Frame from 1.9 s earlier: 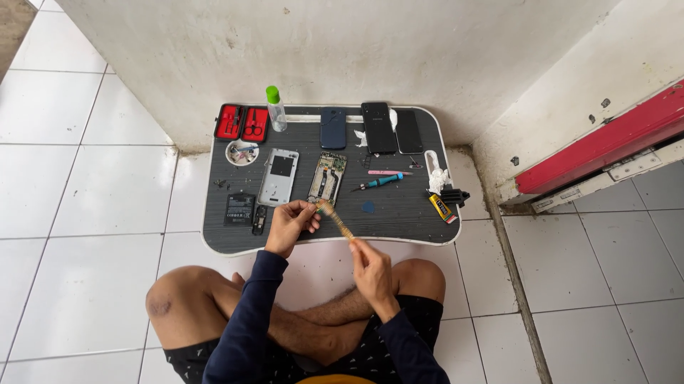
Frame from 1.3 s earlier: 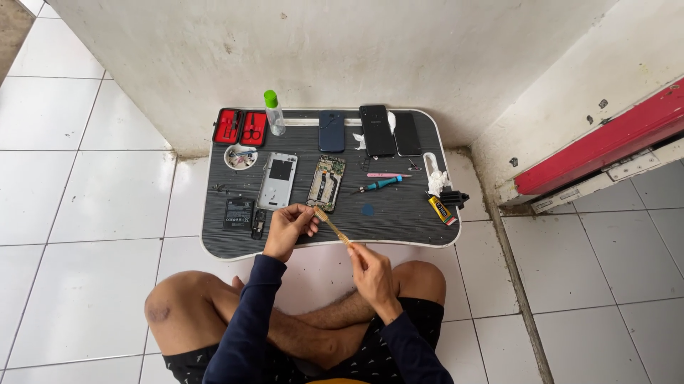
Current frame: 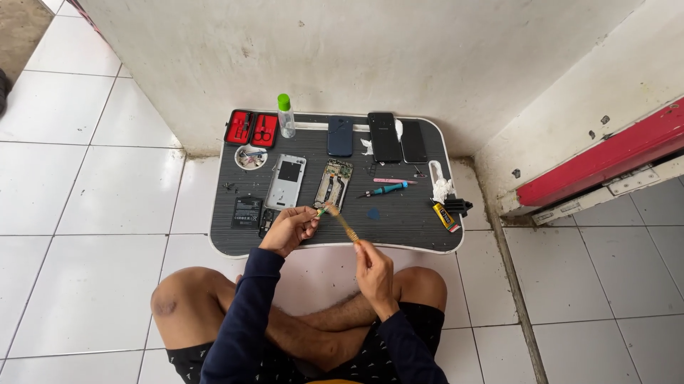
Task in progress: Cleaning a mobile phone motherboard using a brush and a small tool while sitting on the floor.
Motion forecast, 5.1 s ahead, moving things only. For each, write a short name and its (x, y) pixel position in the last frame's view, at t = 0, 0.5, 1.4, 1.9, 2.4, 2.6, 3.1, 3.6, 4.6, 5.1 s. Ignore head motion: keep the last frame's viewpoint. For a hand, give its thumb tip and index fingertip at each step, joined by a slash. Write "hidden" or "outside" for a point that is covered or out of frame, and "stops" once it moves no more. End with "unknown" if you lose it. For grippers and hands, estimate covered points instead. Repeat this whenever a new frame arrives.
amber toothbrush: (348, 229) (344, 230) (359, 209) (344, 230) (351, 228) (349, 230) (369, 213) (385, 191) stops
small green circuit board: (320, 212) (317, 213) (321, 211) (323, 210) (323, 208) (323, 208) hidden hidden hidden (222, 220)
left hand: (313, 212)/(316, 217) (312, 211)/(314, 218) (331, 213)/(332, 219) (325, 212)/(323, 217) (322, 213)/(322, 219) (322, 211)/(322, 219) (311, 216)/(313, 218) (215, 210)/(217, 212) (225, 220)/(225, 220) (227, 214)/(222, 214)
right hand: (360, 247)/(352, 242) (354, 247)/(348, 246) (370, 232)/(353, 233) (355, 247)/(350, 253) (361, 241)/(361, 247) (359, 243)/(358, 248) (380, 231)/(373, 235) (394, 210)/(386, 215) stops

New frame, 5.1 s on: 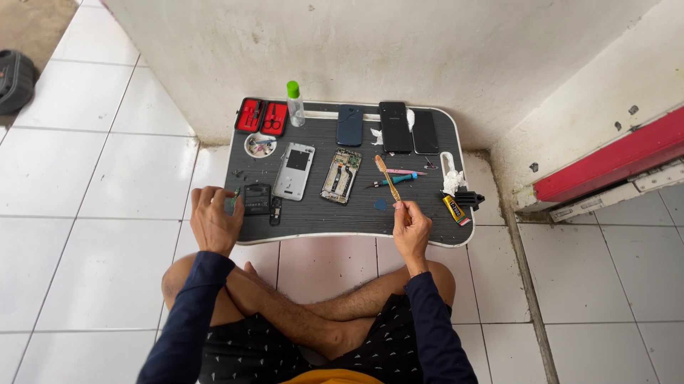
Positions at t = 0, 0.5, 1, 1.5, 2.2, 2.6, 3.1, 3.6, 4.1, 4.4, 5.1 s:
amber toothbrush: (391, 185) (395, 183) (397, 183) (395, 182) (390, 191) (364, 215) (359, 216) (361, 204) (363, 194) (357, 198) (366, 191)
left hand: (235, 199)/(231, 199) (354, 188)/(331, 167) (349, 184)/(325, 167) (338, 171)/(335, 168) (341, 170)/(335, 162) (339, 169)/(333, 161) (337, 169)/(330, 160) (335, 167)/(330, 158) (331, 169)/(330, 162) (333, 168)/(333, 163) (330, 168)/(334, 168)
right hand: (400, 203)/(394, 207) (404, 204)/(396, 208) (406, 203)/(397, 207) (404, 203)/(397, 207) (401, 211)/(395, 208) (372, 233)/(367, 229) (367, 237)/(362, 235) (368, 224)/(364, 221) (372, 213)/(369, 214) (363, 213)/(362, 214) (374, 209)/(373, 209)

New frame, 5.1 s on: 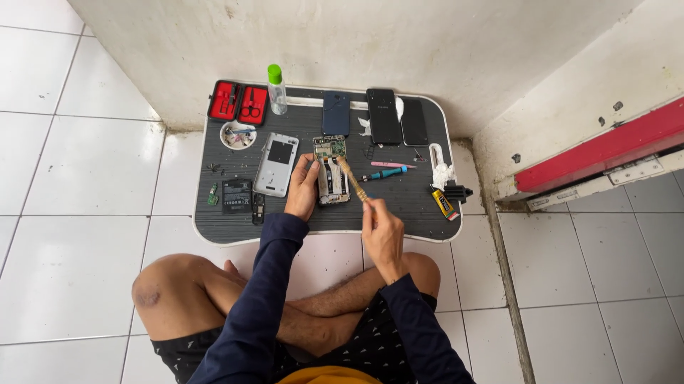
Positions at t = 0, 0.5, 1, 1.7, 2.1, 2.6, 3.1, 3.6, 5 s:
amber toothbrush: (357, 187) (351, 187) (349, 193) (382, 173) (368, 165) (357, 165) (356, 165) (356, 171) (356, 171)
left hand: (316, 161)/(320, 161) (320, 160)/(327, 159) (315, 162)/(323, 160) (314, 159)/(319, 158) (312, 159)/(317, 158) (313, 161)/(318, 159) (321, 164)/(322, 159) (329, 172)/(325, 160) (330, 174)/(327, 162)
right hand: (365, 205)/(363, 205) (361, 203)/(359, 203) (359, 208)/(357, 208) (389, 189)/(387, 184) (372, 178)/(370, 170) (355, 182)/(355, 171) (360, 179)/(358, 167) (333, 167)/(331, 159) (333, 161)/(337, 160)

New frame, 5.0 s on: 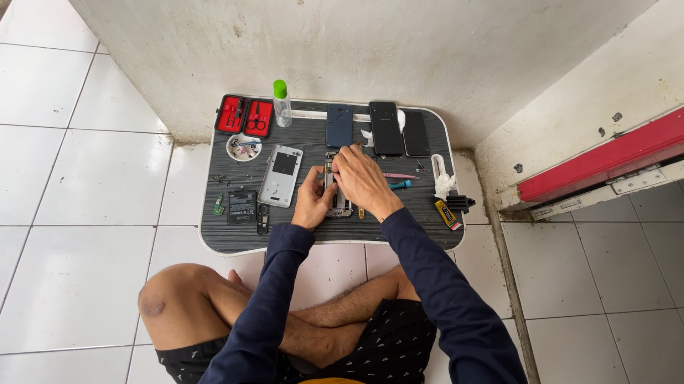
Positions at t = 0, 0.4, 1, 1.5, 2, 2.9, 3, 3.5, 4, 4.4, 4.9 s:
right hand: (338, 173)/(341, 172) (340, 177)/(341, 172) (343, 175)/(344, 173) (342, 171)/(344, 174) (344, 171)/(348, 172) (347, 179)/(349, 177) (347, 183)/(347, 178) (346, 182)/(342, 176) (344, 183)/(343, 177) (361, 161)/(357, 152) (384, 192)/(382, 186)

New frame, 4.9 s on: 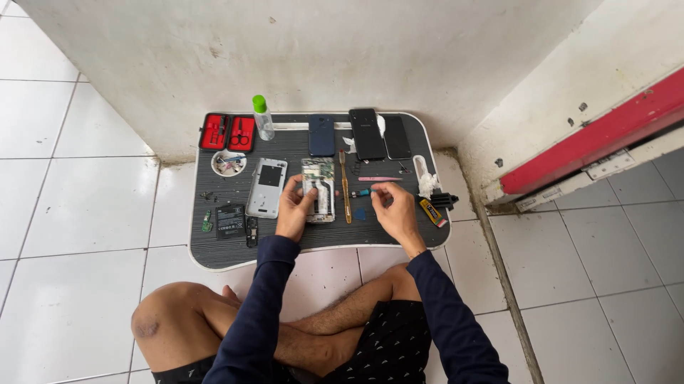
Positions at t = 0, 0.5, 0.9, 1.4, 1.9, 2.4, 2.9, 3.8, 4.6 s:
teal precision screwdriver: (363, 193) (376, 193) (392, 190) (385, 184) (369, 154) (347, 139) (341, 137) (340, 133) (322, 124)
right hand: (373, 196)/(371, 190) (374, 195)/(371, 185) (385, 196)/(383, 192) (383, 189)/(387, 185) (374, 181)/(376, 175) (371, 181)/(372, 179) (368, 180)/(372, 182) (365, 179)/(369, 181) (352, 178)/(355, 173)

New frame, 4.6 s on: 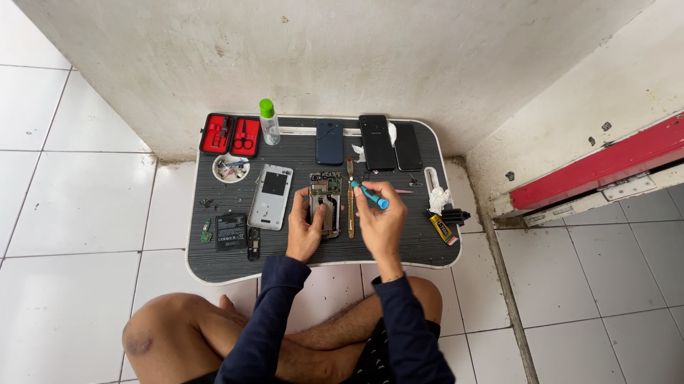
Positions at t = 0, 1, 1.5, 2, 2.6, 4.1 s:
teal precision screwdriver: (366, 192) (367, 184) (368, 182) (364, 189) (365, 173) (364, 168)
right hand: (359, 191)/(363, 186) (367, 188)/(369, 185) (360, 181)/(367, 184) (360, 187)/(366, 189) (363, 176)/(369, 178) (358, 171)/(369, 171)

